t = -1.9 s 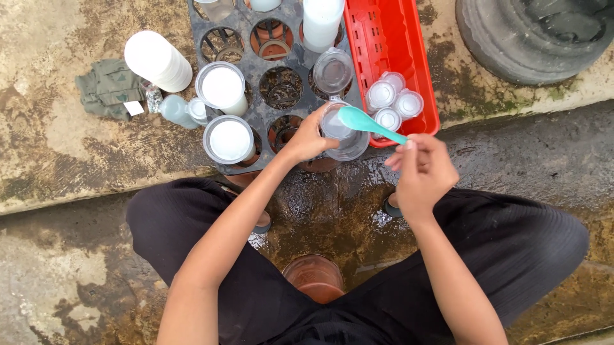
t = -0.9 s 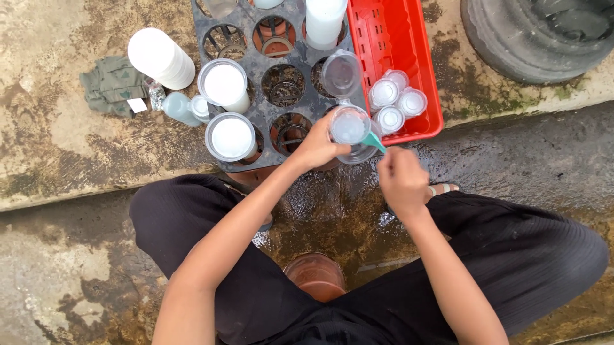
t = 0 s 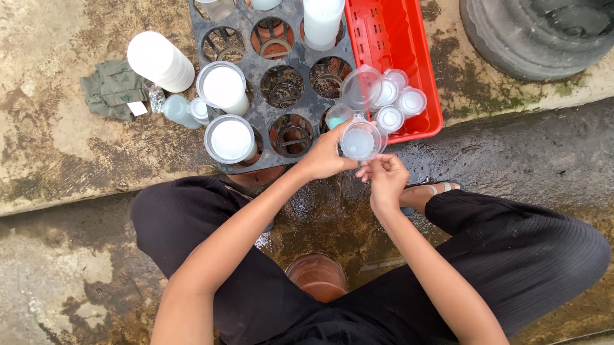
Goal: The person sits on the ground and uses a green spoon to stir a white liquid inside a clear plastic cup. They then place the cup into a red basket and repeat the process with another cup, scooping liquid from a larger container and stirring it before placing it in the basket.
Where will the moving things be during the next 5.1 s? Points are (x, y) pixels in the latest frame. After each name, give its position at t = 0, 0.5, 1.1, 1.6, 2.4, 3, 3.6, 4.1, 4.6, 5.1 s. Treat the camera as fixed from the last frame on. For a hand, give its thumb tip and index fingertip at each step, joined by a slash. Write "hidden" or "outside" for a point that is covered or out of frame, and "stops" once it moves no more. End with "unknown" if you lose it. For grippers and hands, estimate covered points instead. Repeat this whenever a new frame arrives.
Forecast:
green plastic spoon: (337, 124) (365, 143) (385, 129) (370, 127) (378, 144) (340, 122) (371, 152) (368, 143) (385, 126) (370, 126)
small clear cup with hinged lid: (359, 142) (339, 120) (337, 119) (340, 121) (344, 123) (359, 144) (355, 138) (338, 122) stops
left hand: (360, 163)/(366, 120) (341, 142)/(351, 105) (339, 141)/(349, 105) (338, 142)/(347, 107) (344, 146)/(352, 109) (360, 165)/(365, 119) (355, 157)/(361, 115) (339, 144)/(349, 105) stops
right hand: (373, 161)/(372, 159) (389, 164)/(389, 162) (418, 156)/(420, 153) (389, 167)/(390, 168) (410, 152)/(406, 152) (369, 146)/(372, 142) (379, 157)/(380, 154) (397, 162)/(397, 160) (421, 151)/(422, 149) (393, 161)/(394, 162)

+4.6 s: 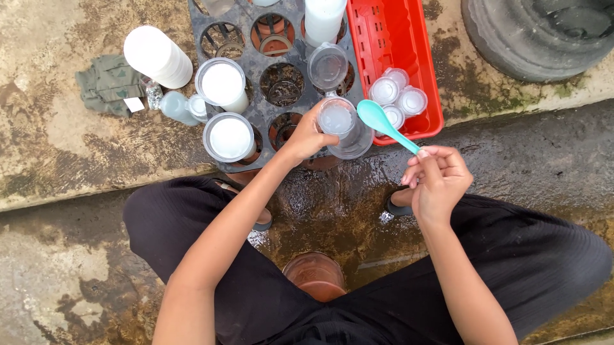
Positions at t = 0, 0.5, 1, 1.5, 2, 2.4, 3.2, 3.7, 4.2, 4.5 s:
green plastic spoon: (386, 126) (371, 125) (385, 132) (373, 140) (342, 122) (337, 122) (376, 137) (376, 126) (366, 134) (388, 140)
small clear cup with hinged lid: (336, 118) (339, 119) (337, 119) (350, 131) (359, 147) (357, 145) (331, 117) stops
left hand: (337, 140)/(345, 102) (339, 143)/(347, 105) (339, 142)/(347, 105) (350, 154)/(360, 113) (357, 164)/(373, 122) (354, 162)/(372, 123) (334, 140)/(339, 100) (339, 141)/(345, 103) (341, 141)/(347, 102) (339, 140)/(342, 100)
right hand: (421, 151)/(423, 148) (394, 161)/(395, 162) (423, 157)/(420, 162) (382, 155)/(380, 154) (367, 148)/(367, 152) (374, 156)/(371, 154) (410, 159)/(410, 155) (417, 151)/(414, 149) (395, 162)/(399, 163) (427, 151)/(421, 152)

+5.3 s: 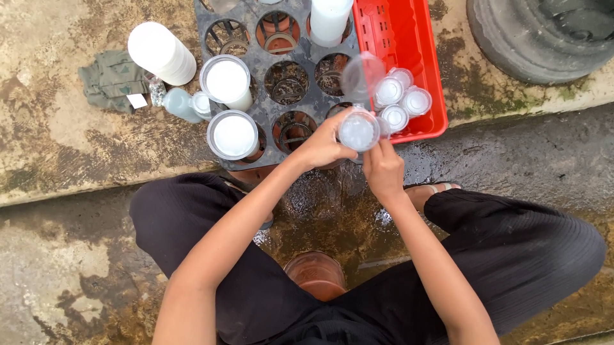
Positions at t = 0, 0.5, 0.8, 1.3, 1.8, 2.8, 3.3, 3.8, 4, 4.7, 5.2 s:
green plastic spoon: (356, 128) (338, 122) (379, 148) (395, 140) (381, 130) (363, 134) (362, 131) (364, 132) (364, 132) (367, 131) (385, 117)
small clear cup with hinged lid: (358, 131) (365, 141) (357, 136) (345, 124) (344, 124) (341, 123) (318, 104) (315, 108) (320, 109) (317, 109) (313, 112)
tall clear plastic cup: (359, 139) (359, 139) (359, 139) (359, 139) (359, 139) (357, 139) (361, 135) (362, 137) (362, 137) (364, 138) (383, 128)
left hand: (358, 155)/(372, 111) (361, 162)/(379, 123) (355, 155)/(375, 115) (349, 147)/(359, 107) (349, 147)/(357, 108) (349, 145)/(355, 104) (335, 125)/(328, 84) (332, 121)/(315, 91) (334, 125)/(315, 94) (327, 129)/(308, 99) (324, 110)/(317, 117)
right hand: (369, 145)/(368, 139) (377, 150)/(374, 152) (393, 155)/(392, 151) (432, 157)/(433, 152) (419, 145)/(412, 147) (381, 139)/(378, 135) (388, 131)/(383, 129) (389, 132)/(385, 131) (389, 132)/(385, 131) (395, 133)/(390, 131) (417, 124)/(414, 121)

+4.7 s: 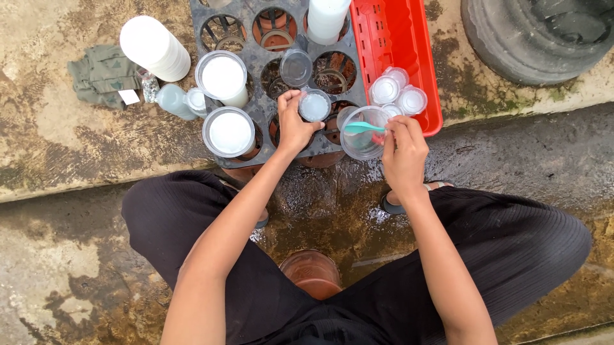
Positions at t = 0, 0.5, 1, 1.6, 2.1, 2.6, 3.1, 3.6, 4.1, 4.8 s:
green plastic spoon: (365, 127) (384, 113) (355, 90) (341, 113) (337, 107) (333, 105) (332, 105) (334, 104) (338, 108) (341, 102)
tall clear plastic cup: (364, 131) (382, 119) (320, 88) (287, 58) (285, 54) (286, 52) (287, 52) (285, 61) (284, 60) (288, 55)
left hand: (324, 125)/(305, 95) (323, 105)/(314, 113) (296, 68)/(305, 82) (268, 54)/(271, 49) (271, 54)/(278, 49) (278, 57)/(269, 56) (277, 58)/(261, 40) (268, 55)/(274, 52) (265, 52)/(268, 48) (278, 54)/(272, 57)
right hand: (392, 129)/(387, 128) (415, 120)/(412, 117) (394, 114)/(391, 114) (386, 115)/(386, 121) (378, 114)/(377, 119) (373, 115)/(374, 119) (372, 115)/(374, 118) (372, 114)/(374, 118) (365, 117)/(365, 120) (374, 114)/(377, 117)

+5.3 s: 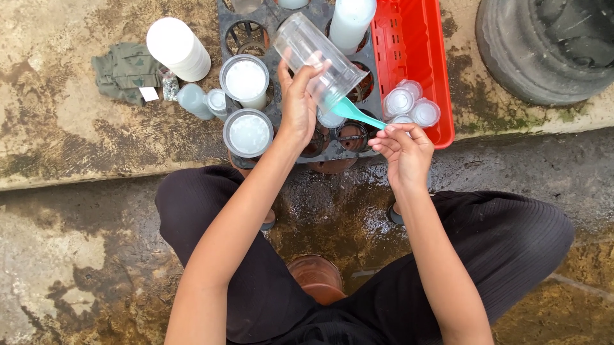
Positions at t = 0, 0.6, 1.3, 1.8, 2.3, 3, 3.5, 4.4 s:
green plastic spoon: (354, 112) (353, 111) (348, 117) (353, 110) (341, 100) (266, 125) (262, 134) hidden
tall clear plastic cup: (318, 61) (334, 65) (315, 63) (309, 62) (238, 11) (248, 32) stops
left hand: (317, 67)/(290, 47) (338, 77)/(302, 39) (295, 51)/(293, 49) (296, 47)/(283, 42) outside (211, 10)/(215, 26) (289, 45)/(293, 38) (335, 103)/(333, 99)
right hand: (387, 127)/(391, 129) (387, 127)/(392, 129) (360, 139)/(362, 140) (383, 126)/(383, 127) (378, 117)/(377, 115) (290, 127)/(288, 126) (280, 147)/(281, 128) (363, 116)/(357, 110)

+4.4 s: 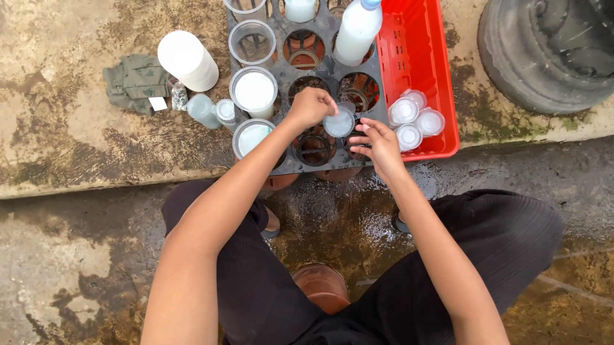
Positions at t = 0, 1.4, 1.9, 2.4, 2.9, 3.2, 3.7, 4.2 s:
small clear cup with hinged lid: (339, 121) (337, 123) (357, 120) (372, 139) (369, 130) (371, 130) (427, 88) (421, 86)
left hand: (339, 112)/(337, 109) (332, 125)/(330, 111) (355, 120)/(352, 106) (369, 136)/(370, 121) (364, 128)/(364, 111) (367, 127)/(365, 113) (413, 82)/(407, 78) (407, 82)/(407, 82)
right hand: (367, 125)/(361, 120) (349, 121)/(351, 118) (368, 120)/(372, 117) (374, 126)/(374, 122) (369, 127)/(369, 120) (374, 129)/(372, 121) (431, 85)/(426, 75) (434, 91)/(428, 89)

